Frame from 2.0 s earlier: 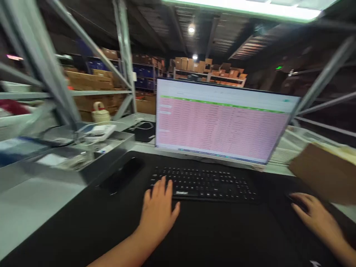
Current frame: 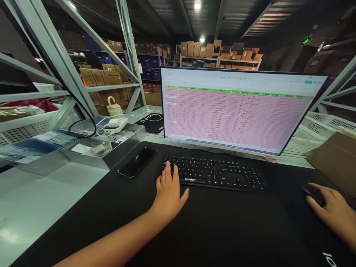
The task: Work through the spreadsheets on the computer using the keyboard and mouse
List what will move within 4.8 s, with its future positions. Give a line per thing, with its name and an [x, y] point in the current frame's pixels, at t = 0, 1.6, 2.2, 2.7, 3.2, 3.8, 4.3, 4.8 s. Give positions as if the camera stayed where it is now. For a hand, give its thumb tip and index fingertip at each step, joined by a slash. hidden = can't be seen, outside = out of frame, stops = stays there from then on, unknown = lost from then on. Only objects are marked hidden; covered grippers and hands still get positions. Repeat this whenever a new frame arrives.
right hand: [309, 196]/[308, 185] [306, 199]/[305, 189] [309, 198]/[307, 188] [310, 197]/[307, 188] [310, 197]/[308, 188] [301, 193]/[300, 184] [302, 193]/[303, 184] [301, 192]/[304, 184]

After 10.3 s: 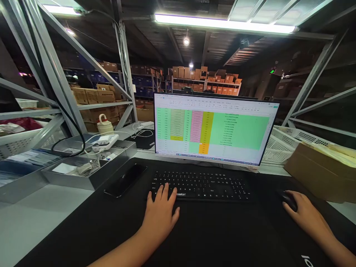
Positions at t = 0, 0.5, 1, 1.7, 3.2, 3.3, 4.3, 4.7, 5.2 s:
right hand: [284, 202]/[285, 193] [284, 202]/[285, 193] [287, 203]/[286, 193] [291, 202]/[289, 193] [290, 201]/[288, 194] [290, 202]/[288, 194] [285, 202]/[286, 194] [282, 204]/[282, 193] [282, 203]/[280, 193]

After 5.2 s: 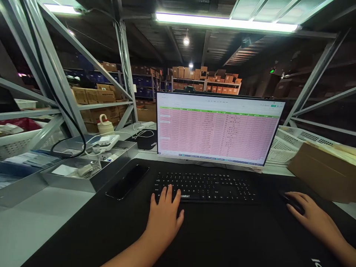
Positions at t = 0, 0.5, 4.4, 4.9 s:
black computer mouse: [293, 203] [290, 201] [290, 195] [292, 200]

